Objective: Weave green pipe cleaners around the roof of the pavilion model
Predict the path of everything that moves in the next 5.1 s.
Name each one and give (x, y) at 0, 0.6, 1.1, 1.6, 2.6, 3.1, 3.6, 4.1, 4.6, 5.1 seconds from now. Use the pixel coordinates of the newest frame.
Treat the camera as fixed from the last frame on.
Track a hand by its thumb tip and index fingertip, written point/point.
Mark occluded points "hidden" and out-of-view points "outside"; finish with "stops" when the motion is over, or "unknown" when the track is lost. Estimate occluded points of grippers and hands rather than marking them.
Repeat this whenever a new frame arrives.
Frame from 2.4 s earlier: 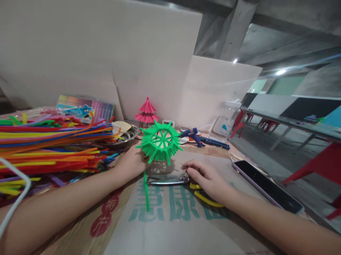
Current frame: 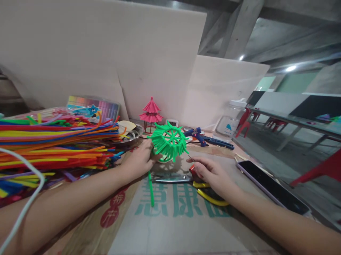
right hand: (191, 163)/(186, 164) (192, 161)/(187, 167) (193, 159)/(190, 168) (192, 160)/(190, 168) (192, 161)/(186, 165) (192, 159)/(187, 165) (192, 160)/(189, 166) (193, 160)/(191, 168) (192, 159)/(192, 168) (189, 163)/(186, 167)

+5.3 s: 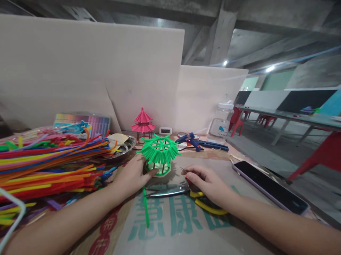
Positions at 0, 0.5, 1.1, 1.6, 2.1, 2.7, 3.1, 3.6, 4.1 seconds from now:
left hand: (157, 168)/(151, 164) (158, 168)/(151, 157) (155, 170)/(157, 165) (156, 171)/(155, 168) (158, 170)/(161, 164) (158, 171)/(161, 167) (157, 170)/(161, 165) (158, 171)/(161, 165) (161, 171)/(164, 164)

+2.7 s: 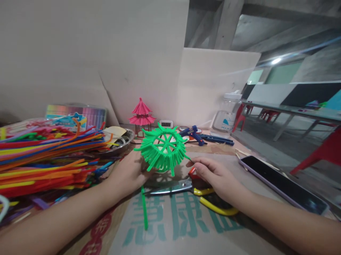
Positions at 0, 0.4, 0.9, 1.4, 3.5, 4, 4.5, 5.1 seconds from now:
small metal tweezers: (191, 161) (190, 163) (191, 162) (192, 163) hidden hidden (222, 135) (196, 151)
left hand: (157, 166)/(160, 162) (156, 165)/(160, 160) (158, 166)/(161, 160) (161, 167)/(164, 158) (160, 166)/(155, 159) (159, 166)/(155, 160) (156, 165)/(153, 161) (157, 164)/(155, 156)

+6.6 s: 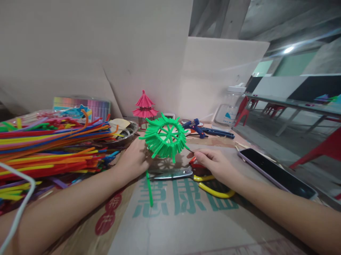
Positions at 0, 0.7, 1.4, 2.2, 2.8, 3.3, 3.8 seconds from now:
small metal tweezers: (191, 151) (191, 151) (191, 152) (191, 151) (192, 152) (191, 152) (199, 148)
right hand: (191, 153)/(188, 160) (191, 153)/(189, 162) (191, 154)/(190, 163) (191, 151)/(193, 161) (191, 153)/(193, 162) (193, 152)/(191, 160) (200, 150)/(192, 153)

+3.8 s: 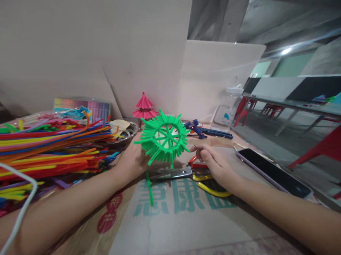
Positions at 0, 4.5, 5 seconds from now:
small metal tweezers: (198, 148) (191, 151) (191, 151)
right hand: (199, 150)/(191, 153) (190, 155)/(192, 163) (191, 153)/(193, 162)

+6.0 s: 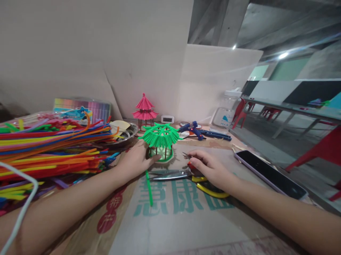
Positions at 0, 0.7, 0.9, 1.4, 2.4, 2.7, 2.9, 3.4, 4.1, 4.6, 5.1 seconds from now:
left hand: (162, 154)/(156, 146) (159, 154)/(151, 147) (159, 153)/(153, 141) (158, 153)/(156, 150) (159, 156)/(154, 153) (153, 153)/(154, 153) (151, 155)/(155, 151) (152, 154)/(158, 148) (153, 150)/(156, 143) (153, 146)/(155, 145) (153, 146)/(156, 143)

